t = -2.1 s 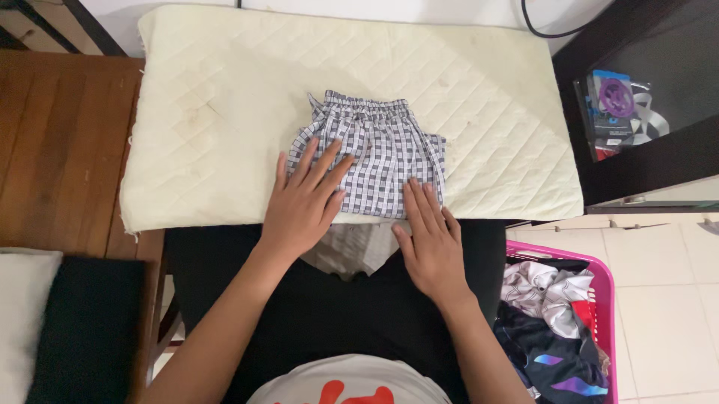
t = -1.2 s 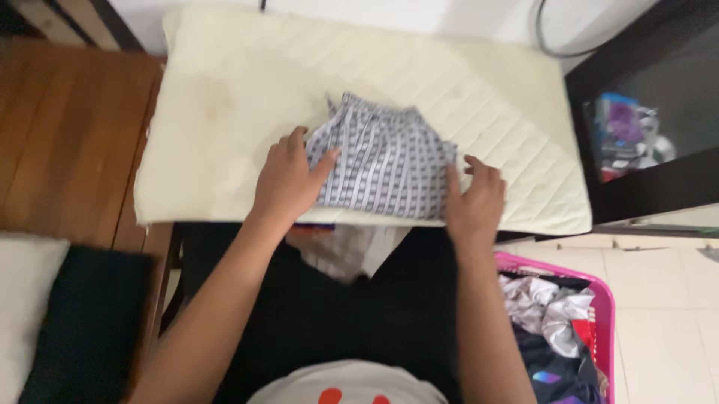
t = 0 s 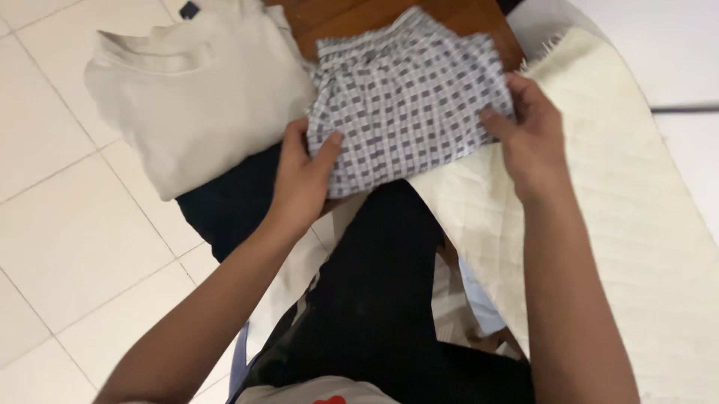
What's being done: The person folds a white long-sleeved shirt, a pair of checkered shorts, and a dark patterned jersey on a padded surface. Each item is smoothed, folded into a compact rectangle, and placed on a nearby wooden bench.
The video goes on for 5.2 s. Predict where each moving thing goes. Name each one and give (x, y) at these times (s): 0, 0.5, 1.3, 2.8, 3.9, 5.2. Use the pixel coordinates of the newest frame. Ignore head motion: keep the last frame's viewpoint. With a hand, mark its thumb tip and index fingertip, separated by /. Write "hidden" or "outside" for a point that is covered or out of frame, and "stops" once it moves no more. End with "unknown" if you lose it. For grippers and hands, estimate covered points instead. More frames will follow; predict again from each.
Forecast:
gray and white checkered shorts: (404, 107) (250, 167) (250, 159) (416, 193) stops
left hand: (334, 137)/(324, 124) (199, 207)/(189, 197) (203, 200)/(181, 181) (606, 284)/(627, 240) (606, 272)/(632, 231) (600, 272)/(637, 227)
right hand: (482, 117)/(490, 80) (318, 160)/(318, 130) (304, 150)/(321, 118) (645, 330)/(686, 322) (652, 330)/(696, 326) (649, 331)/(696, 332)

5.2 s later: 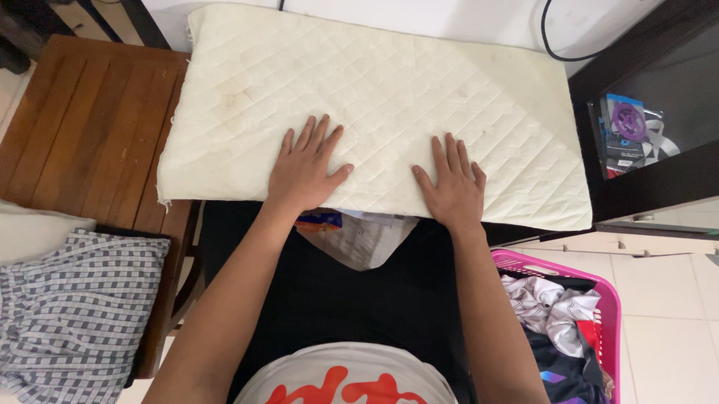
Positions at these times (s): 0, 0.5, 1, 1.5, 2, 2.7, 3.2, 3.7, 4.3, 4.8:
dark jersey with purple and teal pattern: (567, 373) (567, 373) (567, 373) (567, 373) (567, 373) (558, 379) (565, 356) (504, 352) (537, 332) (517, 320)
left hand: (352, 168)/(335, 120) (352, 167)/(336, 126) (352, 170)/(336, 129) (363, 176)/(349, 136) (511, 279)/(536, 243) (483, 354)/(502, 330) (502, 369)/(521, 320) (476, 351)/(477, 334) (490, 360)/(526, 322) (499, 303)/(499, 294)
right hand: (415, 168)/(439, 137) (414, 167)/(439, 136) (417, 172)/(436, 141) (465, 197)/(488, 172) (532, 324)/(566, 322) (543, 382)/(548, 377) (579, 379)/(576, 368) (487, 391)/outside (497, 356)/(509, 351) (492, 357)/(517, 356)

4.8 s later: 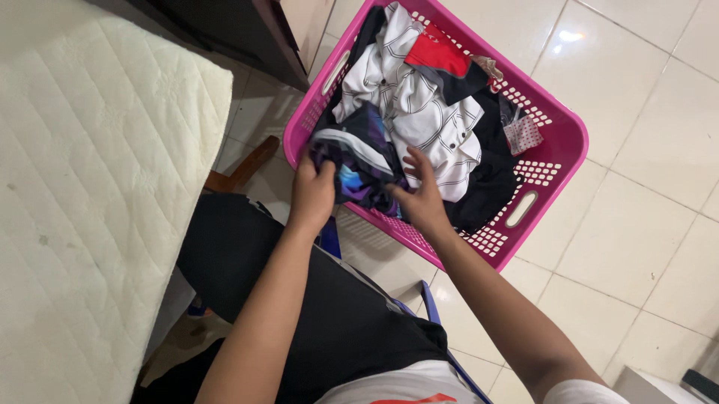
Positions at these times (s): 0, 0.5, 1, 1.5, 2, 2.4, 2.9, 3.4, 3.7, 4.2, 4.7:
dark jersey with purple and teal pattern: (357, 159) (352, 183) (293, 243) (303, 220) (348, 189) (374, 223) outside outside outside outside outside
left hand: (331, 161)/(327, 142) (318, 192)/(330, 171) (219, 353)/(202, 326) (242, 342)/(203, 301) (338, 253)/(327, 236) outside/(299, 386) outside outside outside outside outside
right hand: (389, 191)/(408, 151) (384, 178)/(374, 149) (369, 189)/(371, 164) (394, 148)/(388, 141) (471, 130)/(463, 120) (423, 65)/(412, 47) outside (74, 385)/(52, 384) (126, 257)/(103, 214) (159, 184)/(165, 171) outside

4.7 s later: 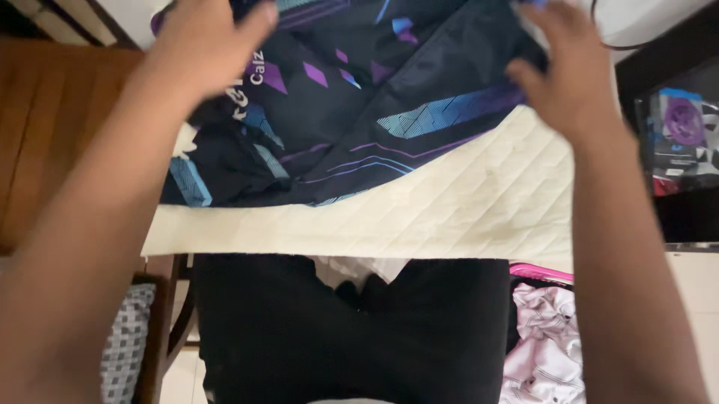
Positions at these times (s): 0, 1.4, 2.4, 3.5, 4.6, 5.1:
dark jersey with purple and teal pattern: (348, 95) (357, 177) (373, 149) (394, 134) (375, 158) (378, 184)
left hand: (273, 12)/outside (195, 339)/(217, 316) (332, 122)/(301, 68) outside (282, 130)/(244, 86) (296, 194)/(278, 144)
right hand: (521, 74)/(533, 24) (519, 329)/(533, 320) (434, 127)/(449, 86) (524, 71)/(556, 46) (528, 104)/(559, 73) (465, 197)/(482, 160)

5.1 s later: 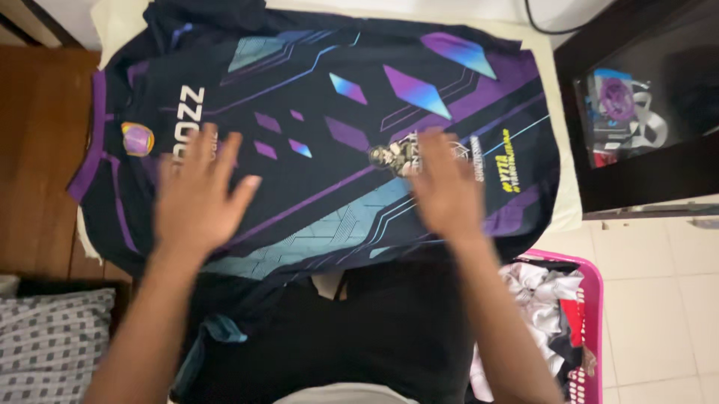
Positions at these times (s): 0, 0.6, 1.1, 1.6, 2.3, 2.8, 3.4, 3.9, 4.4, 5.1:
dark jersey with purple and teal pattern: (326, 146) (326, 146) (326, 146) (326, 146) (340, 167) (328, 163) (339, 119) (324, 115) (331, 127) (315, 126)
left hand: (254, 183)/(232, 137) (293, 201)/(265, 155) (207, 178)/(178, 134) (116, 245)/(73, 215) (187, 350)/(183, 326) (109, 301)/(94, 275) (153, 80)/(125, 43) (110, 198)/(83, 170) (92, 178)/(93, 163) (314, 200)/(308, 150)
right hand: (414, 174)/(426, 139) (390, 176)/(410, 136) (360, 169)/(364, 132) (523, 200)/(534, 182) (502, 228)/(512, 220) (523, 204)/(531, 195) (521, 139)/(535, 127) (532, 145)/(554, 145) (555, 211)/(573, 206) (313, 194)/(319, 149)

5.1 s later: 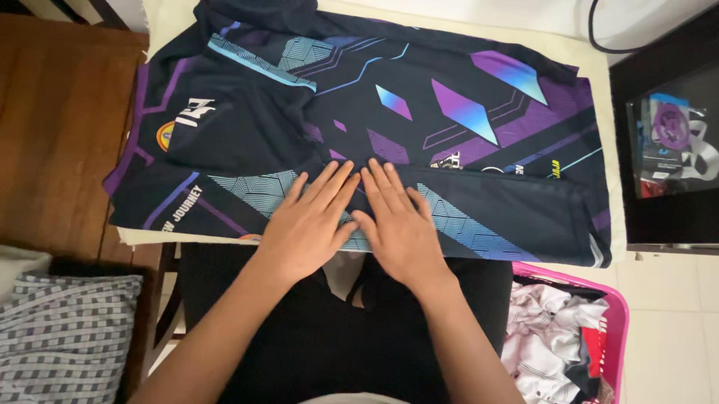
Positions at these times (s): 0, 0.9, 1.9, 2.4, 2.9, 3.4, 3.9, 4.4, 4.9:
left hand: (357, 220)/(357, 170) (227, 209)/(196, 157) (209, 213)/(186, 163) (221, 210)/(191, 158) (243, 201)/(207, 150) (249, 201)/(214, 153) (225, 204)/(186, 154) (234, 212)/(209, 164) (214, 205)/(187, 160)
right hand: (356, 214)/(366, 168) (544, 204)/(568, 175) (539, 202)/(567, 173) (541, 202)/(562, 173) (556, 199)/(576, 176) (554, 197)/(575, 167) (544, 194)/(567, 171) (557, 206)/(588, 174) (542, 205)/(573, 176)

